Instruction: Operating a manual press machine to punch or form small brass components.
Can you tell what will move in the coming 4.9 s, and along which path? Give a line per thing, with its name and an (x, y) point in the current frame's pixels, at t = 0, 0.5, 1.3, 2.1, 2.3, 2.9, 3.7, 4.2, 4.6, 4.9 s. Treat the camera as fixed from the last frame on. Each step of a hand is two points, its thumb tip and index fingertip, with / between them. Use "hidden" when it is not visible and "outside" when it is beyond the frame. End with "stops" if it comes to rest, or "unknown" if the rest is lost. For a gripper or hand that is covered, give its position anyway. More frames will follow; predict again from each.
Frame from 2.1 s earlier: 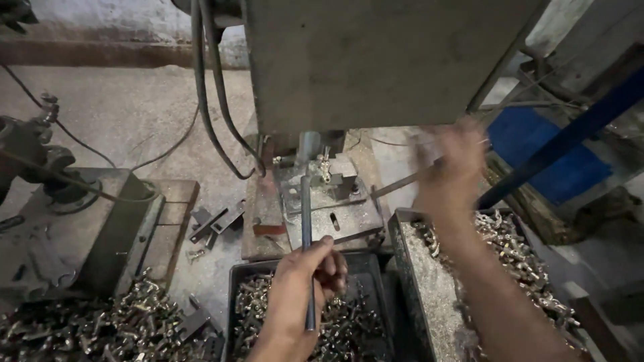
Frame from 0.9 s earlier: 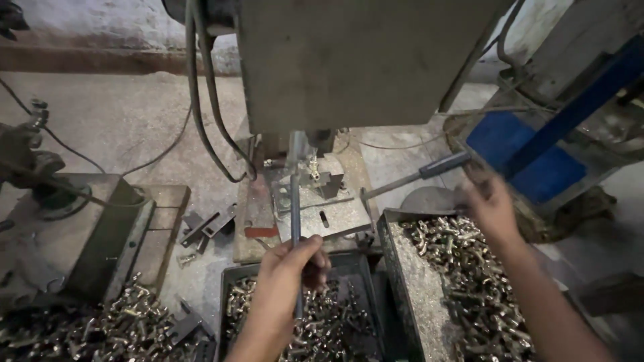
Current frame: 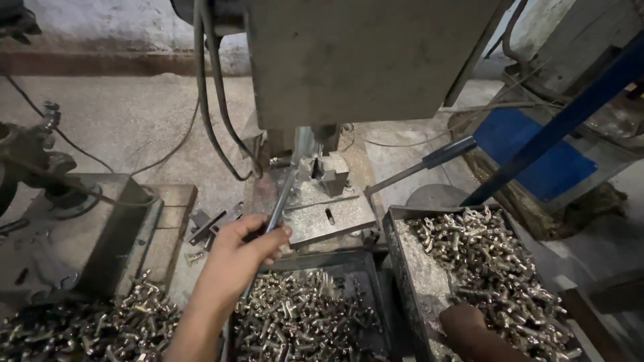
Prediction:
steel clamp lever rod: (274, 221) (272, 223) (276, 224) (299, 232) (299, 230) (292, 222) (272, 223) (271, 223) (304, 238) (305, 235)
press lever with dark grip: (421, 166) (421, 166) (421, 166) (414, 182) (414, 189) (421, 167) (421, 167) (421, 167) (421, 167) (421, 176)
small brass fitting: hidden (424, 250) (315, 168) (316, 163) (316, 163) (316, 163) hidden hidden hidden hidden
small brass fitting: hidden hidden hidden hidden hidden hidden (430, 234) (313, 167) stops
left hand: (283, 234)/(285, 239) (281, 236)/(287, 237) (285, 235)/(292, 236) (311, 232)/(310, 257) (312, 232)/(308, 254) (306, 244)/(310, 258) (278, 236)/(287, 236) (279, 235)/(287, 240) (324, 237)/(327, 262) (321, 235)/(321, 258)
right hand: (445, 339)/(453, 330) (425, 245)/(426, 247) (322, 197)/(312, 182) (448, 167)/(447, 157) (445, 176)/(444, 168) (455, 293)/(448, 294) (415, 254)/(419, 242) (317, 195)/(320, 183) (389, 152)/(389, 146) (450, 163)/(451, 152)

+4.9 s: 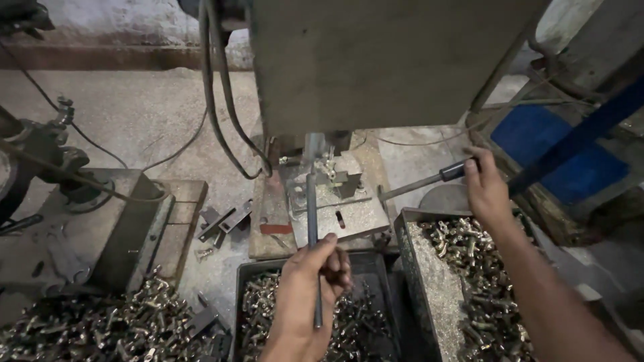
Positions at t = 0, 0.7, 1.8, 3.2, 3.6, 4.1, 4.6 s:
steel clamp lever rod: (313, 239) (310, 238) (273, 222) (270, 223) (270, 225) (309, 242) (305, 235)
press lever with dark grip: (436, 178) (438, 186) (433, 171) (433, 171) (433, 171) (426, 175) (426, 191)
small brass fitting: hidden hidden hidden (430, 272) (328, 193) (322, 167) (322, 167)
left hand: (330, 240)/(330, 264) (326, 238)/(328, 263) (280, 237)/(287, 234) (279, 236)/(286, 237) (277, 236)/(286, 235) (328, 241)/(329, 268) (319, 234)/(319, 261)
right hand: (468, 166)/(469, 153) (474, 173)/(485, 160) (456, 335)/(459, 322) (425, 285)/(432, 273) (340, 204)/(340, 190) (433, 143)/(444, 126) (464, 175)/(457, 170)

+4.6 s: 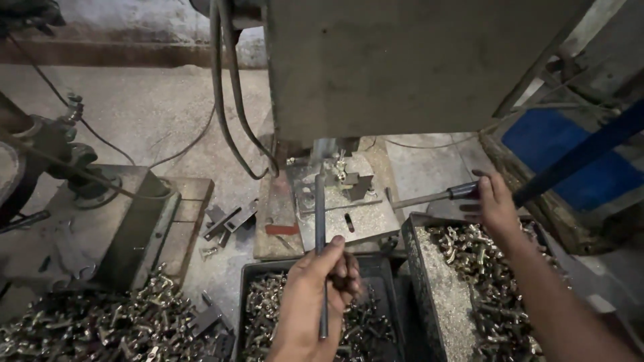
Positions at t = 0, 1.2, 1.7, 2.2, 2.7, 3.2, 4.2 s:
steel clamp lever rod: (320, 243) (287, 230) (288, 233) (310, 233) (324, 244) (325, 244) (300, 235)
press lever with dark grip: (443, 196) (453, 176) (453, 176) (453, 176) (448, 187) (451, 191) (462, 177)
small brass fitting: hidden hidden (390, 221) (339, 173) (343, 170) stops
left hand: (335, 243)/(335, 270) (300, 251)/(306, 241) (303, 251)/(311, 239) (334, 258)/(339, 253) (345, 258)/(352, 249) (348, 259)/(355, 251) (312, 258)/(315, 244)
right hand: (482, 180)/(474, 175) (472, 324)/(471, 319) (394, 241)/(393, 218) (349, 197)/(355, 191) (505, 166)/(494, 161) (500, 170)/(508, 166) (352, 200)/(345, 181)

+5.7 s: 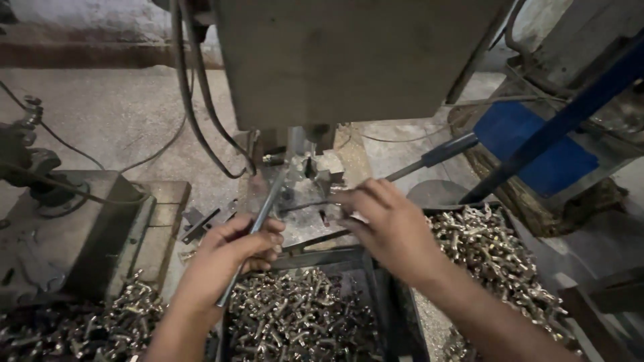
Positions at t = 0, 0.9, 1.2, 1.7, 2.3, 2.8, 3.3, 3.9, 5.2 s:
steel clamp lever rod: (258, 223) (294, 238) (292, 238) (294, 236) (259, 228) (258, 231) (251, 233) (294, 246) (287, 240)
press lever with dark grip: (419, 164) (419, 177) (414, 188) (412, 167) stops
small brass fitting: (332, 212) (311, 164) (311, 164) (311, 164) hidden hidden hidden hidden hidden
small brass fitting: hidden hidden hidden hidden hidden (413, 230) (323, 221) (301, 166) (301, 166)
left hand: (269, 240)/(279, 231) (313, 252)/(321, 243) (309, 250)/(319, 240) (313, 253)/(324, 250) (269, 245)/(279, 236) (270, 248)/(280, 238) (259, 239)/(248, 231) (323, 279)/(305, 272) (306, 245)/(310, 250)
right hand: (347, 225)/(336, 199) (456, 156)/(455, 148) (446, 172)/(442, 166) (465, 193)/(465, 187) (461, 287)/(464, 284) (426, 234)/(418, 230) (332, 235)/(331, 221) (351, 173)/(355, 159) (442, 218)/(441, 211)

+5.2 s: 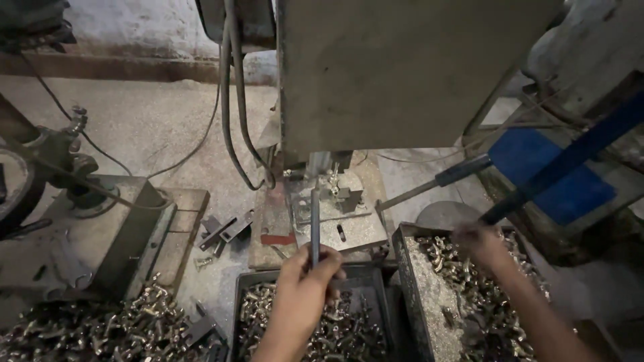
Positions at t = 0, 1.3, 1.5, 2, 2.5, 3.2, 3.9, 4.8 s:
steel clamp lever rod: (315, 251) (279, 238) (288, 239) (313, 248) (313, 245) (281, 236) (281, 238) (314, 254)
press lever with dark grip: (434, 183) (434, 183) (434, 183) (430, 196) (427, 209) (434, 186) stops
small brass fitting: hidden hidden hidden hidden hidden hidden (437, 259) (330, 181)
left hand: (333, 257)/(337, 262) (293, 251)/(294, 255) (304, 259)/(306, 260) (324, 243)/(324, 278) (327, 243)/(326, 274) (289, 252)/(290, 245) (297, 247)/(298, 251) (340, 266)/(342, 284)
right hand: (460, 239)/(458, 231) (328, 205)/(335, 192) (328, 196)/(337, 187) (468, 174)/(462, 170) (463, 195)/(456, 191) (462, 296)/(457, 282) (440, 270)/(435, 258) (389, 183)/(398, 181)

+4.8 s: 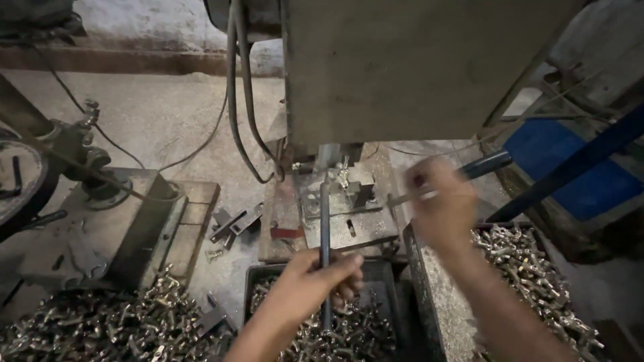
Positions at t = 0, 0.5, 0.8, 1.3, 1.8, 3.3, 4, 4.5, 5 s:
steel clamp lever rod: (325, 247) (323, 243) (322, 241) (323, 241) (293, 229) (326, 247) (324, 246) (320, 242) (297, 234)
press lever with dark grip: (451, 179) (443, 196) (440, 204) (451, 179) (451, 179) (449, 184) (440, 204) (446, 180) (446, 180)
left hand: (352, 260)/(354, 279) (335, 237)/(335, 270) (336, 236)/(335, 266) (344, 250)/(348, 264) (304, 242)/(301, 238) (338, 242)/(340, 274) (336, 239)/(339, 267) (340, 252)/(347, 271) (309, 249)/(312, 252)
right hand: (404, 176)/(413, 174) (476, 182)/(478, 170) (467, 194)/(469, 183) (488, 220)/(487, 215) (474, 267)/(471, 255) (456, 152)/(470, 139) (473, 189)/(468, 186) (492, 215)/(493, 212) (452, 285)/(451, 267)

